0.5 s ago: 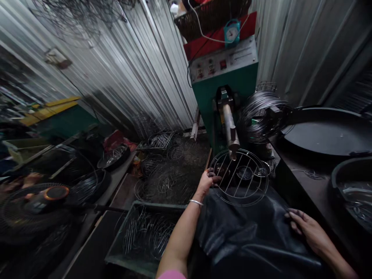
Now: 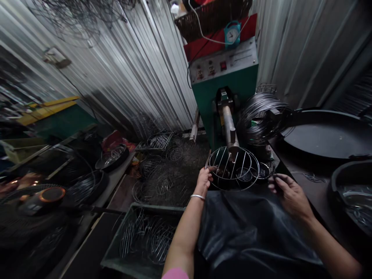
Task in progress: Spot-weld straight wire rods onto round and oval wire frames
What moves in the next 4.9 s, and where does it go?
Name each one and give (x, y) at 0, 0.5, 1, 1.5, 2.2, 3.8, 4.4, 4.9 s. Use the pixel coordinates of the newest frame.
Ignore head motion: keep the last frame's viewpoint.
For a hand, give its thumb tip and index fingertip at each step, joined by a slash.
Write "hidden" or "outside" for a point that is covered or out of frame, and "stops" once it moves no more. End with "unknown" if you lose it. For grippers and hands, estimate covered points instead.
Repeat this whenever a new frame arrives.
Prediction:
round wire rack: (232, 168) (228, 165) (222, 158) (222, 160) (222, 160) (221, 166) stops
left hand: (217, 168)/(211, 168) (211, 166)/(206, 165) (207, 160)/(204, 161) (206, 161)/(204, 161) (207, 160)/(202, 159) (206, 165)/(205, 165) unknown
right hand: (274, 179)/(274, 178) (251, 176)/(248, 176) (241, 165)/(240, 166) (237, 168)/(236, 169) (237, 166)/(236, 168) (284, 196)/(285, 197) (368, 213)/(368, 213) (274, 197)/(273, 197)

